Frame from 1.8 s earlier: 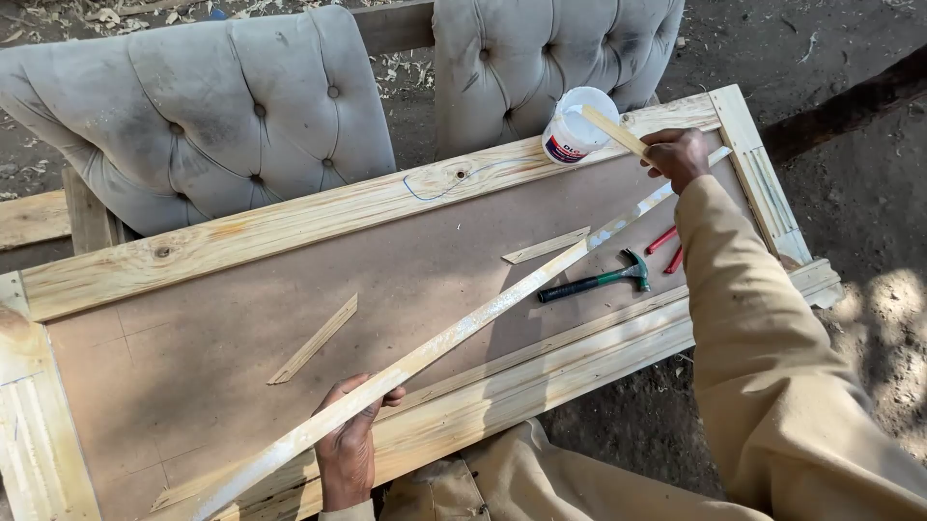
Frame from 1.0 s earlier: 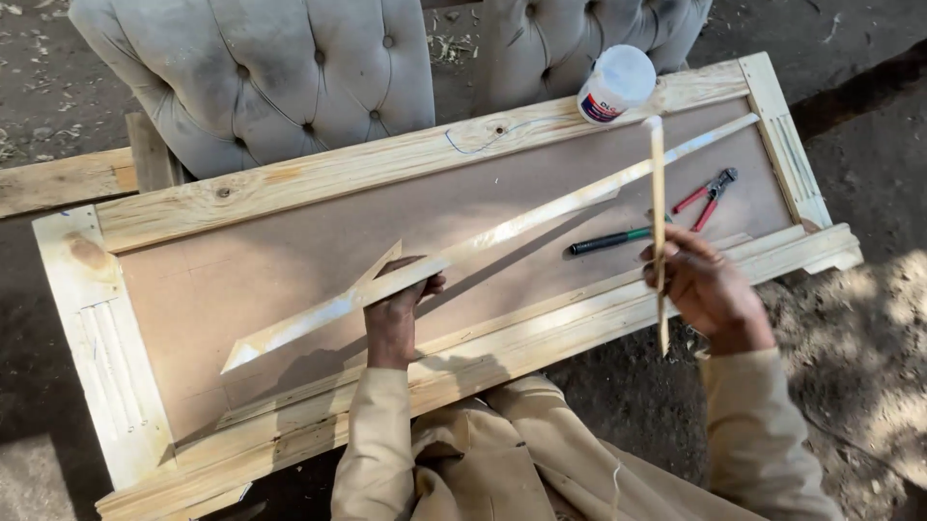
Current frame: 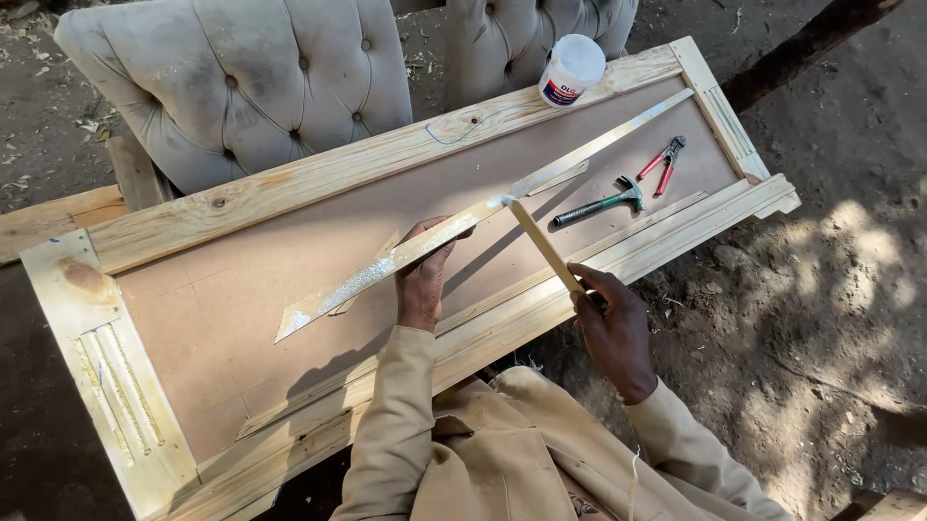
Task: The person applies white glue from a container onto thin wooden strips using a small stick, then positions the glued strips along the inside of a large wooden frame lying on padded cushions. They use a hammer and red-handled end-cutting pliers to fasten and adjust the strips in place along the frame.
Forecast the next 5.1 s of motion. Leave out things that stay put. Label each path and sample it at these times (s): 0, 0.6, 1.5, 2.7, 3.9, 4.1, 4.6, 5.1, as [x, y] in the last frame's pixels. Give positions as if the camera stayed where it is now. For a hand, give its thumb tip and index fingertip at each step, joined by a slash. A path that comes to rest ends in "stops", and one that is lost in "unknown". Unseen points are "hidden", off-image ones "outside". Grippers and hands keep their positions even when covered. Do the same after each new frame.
short flat wooden glue stick: [571, 284] [521, 317] [494, 351] [422, 375] [481, 353] [486, 338] [447, 346] [568, 268]
right hand: [578, 292]/[574, 263] [533, 331]/[522, 297] [508, 371]/[491, 332] [455, 404]/[422, 366] [503, 378]/[474, 328] [509, 374]/[483, 316] [485, 382]/[451, 338] [589, 293]/[565, 257]

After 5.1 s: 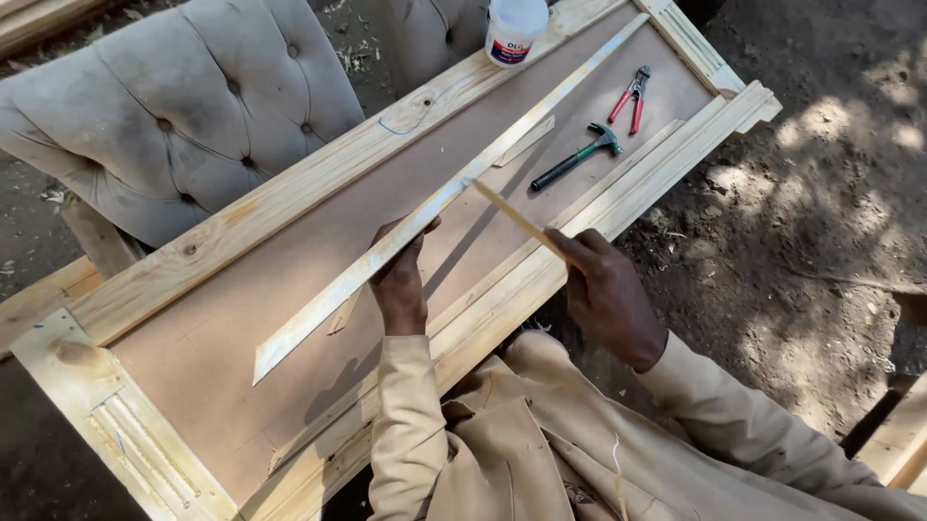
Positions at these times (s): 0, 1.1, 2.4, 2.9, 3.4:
long thin wooden strip with mitred ends: [466, 177] [471, 159] hidden hidden [514, 142]
short flat wooden glue stick: [550, 245] [533, 228] outside [592, 19] [648, 25]
right hand: [577, 265]/[544, 233] [562, 251]/[528, 225] [548, 1]/[546, 4] [591, 14]/[570, 11] [662, 34]/[643, 22]

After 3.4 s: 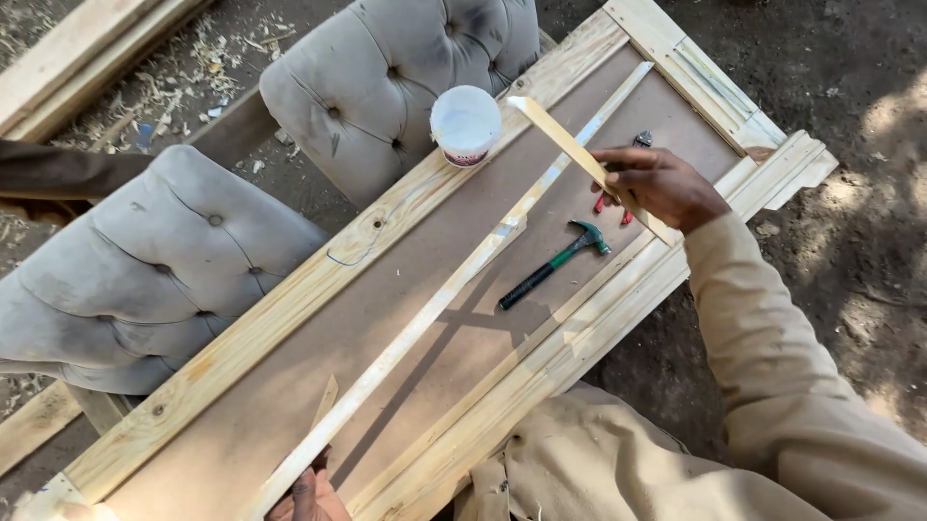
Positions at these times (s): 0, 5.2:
short flat wooden glue stick: [594, 168] [658, 140]
right hand: [609, 181]/[589, 160] [659, 143]/[661, 122]

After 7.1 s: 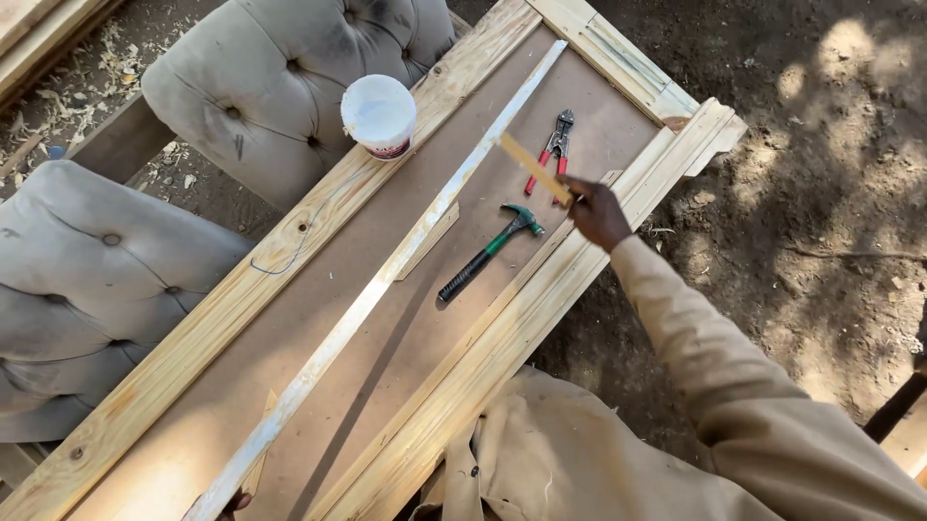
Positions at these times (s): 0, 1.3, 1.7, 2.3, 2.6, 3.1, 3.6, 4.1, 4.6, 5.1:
long thin wooden strip with mitred ends: hidden hidden hidden [349, 330] [331, 362] [318, 388] [314, 397] [304, 419] [266, 491] [254, 502]
short flat wooden glue stick: [559, 190] [591, 126] [553, 192] [503, 282] [506, 289] [496, 305] [503, 315] [449, 420] [431, 440] [430, 464]
right hand: [569, 209]/[555, 184] [602, 140]/[583, 114] [561, 207]/[544, 179] [511, 291]/[495, 256] [506, 301]/[502, 257] [523, 334]/[497, 298] [519, 334]/[491, 295] [473, 430]/[438, 403] [453, 468]/[427, 432] [451, 482]/[427, 443]

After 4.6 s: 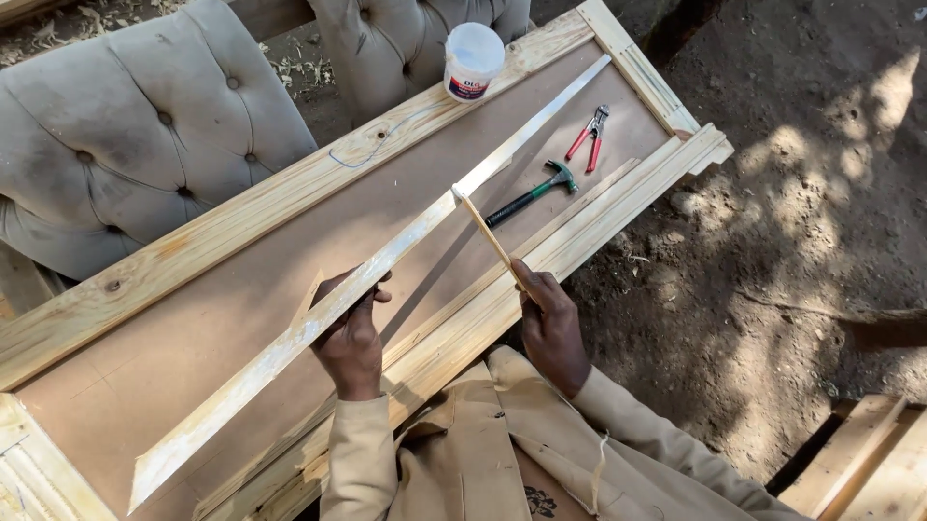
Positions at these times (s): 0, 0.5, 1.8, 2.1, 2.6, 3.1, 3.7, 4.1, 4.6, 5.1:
long thin wooden strip with mitred ends: [398, 246] [390, 249] [391, 255] [376, 267] [377, 262] [366, 263] [369, 246] [369, 248] [371, 242] [366, 255]
short flat wooden glue stick: [511, 268] [513, 280] [407, 435] [423, 419] [349, 489] [333, 488] [328, 479] [332, 448] [291, 500] [349, 435]
left hand: [364, 279]/[368, 280] [366, 283]/[364, 277] [359, 293]/[365, 284] [357, 295]/[361, 284] [353, 293]/[356, 287] [340, 291]/[351, 293] [338, 281]/[347, 282] [333, 283]/[344, 286] [333, 283]/[342, 285] [333, 292]/[347, 293]
right hand: [523, 298]/[511, 257] [529, 297]/[515, 260] [443, 460]/[406, 413] [462, 446]/[420, 412] [396, 518]/[348, 461] outside/[326, 473] [380, 517]/[321, 452] [399, 501]/[318, 452] outside/[288, 482] [404, 487]/[332, 433]

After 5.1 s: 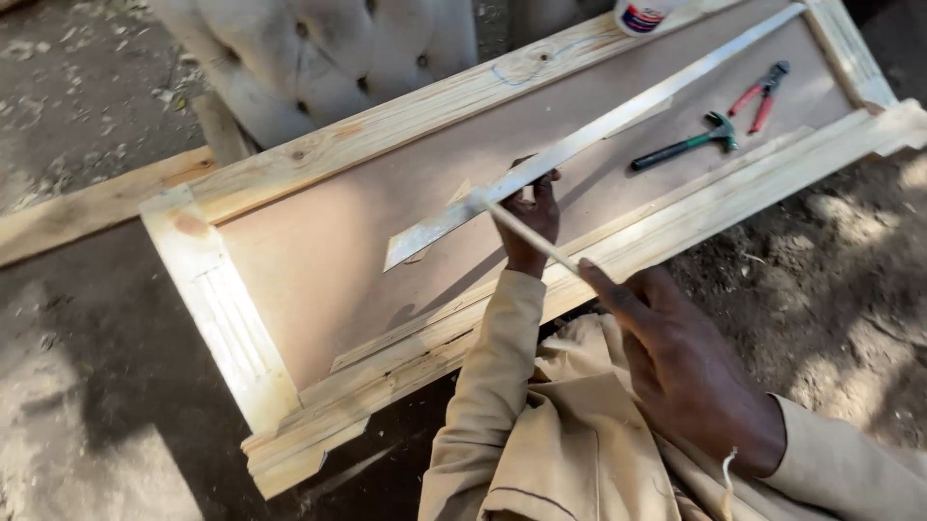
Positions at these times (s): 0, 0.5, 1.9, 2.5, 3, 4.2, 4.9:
long thin wooden strip with mitred ends: [594, 132] [614, 132] [603, 139] [653, 107] [653, 108] [612, 143] [619, 138]
short flat wooden glue stick: [584, 275] [573, 289] outside outside outside [769, 48] [768, 45]
left hand: [550, 165]/[560, 170] [551, 172]/[561, 176] [547, 192]/[556, 195] [553, 186]/[566, 200] [561, 182]/[576, 194] [547, 196]/[564, 212] [551, 191]/[561, 198]
right hand: [621, 337]/[577, 265] [606, 347]/[566, 278] outside outside outside [772, 47]/[759, 41] [784, 64]/[763, 54]

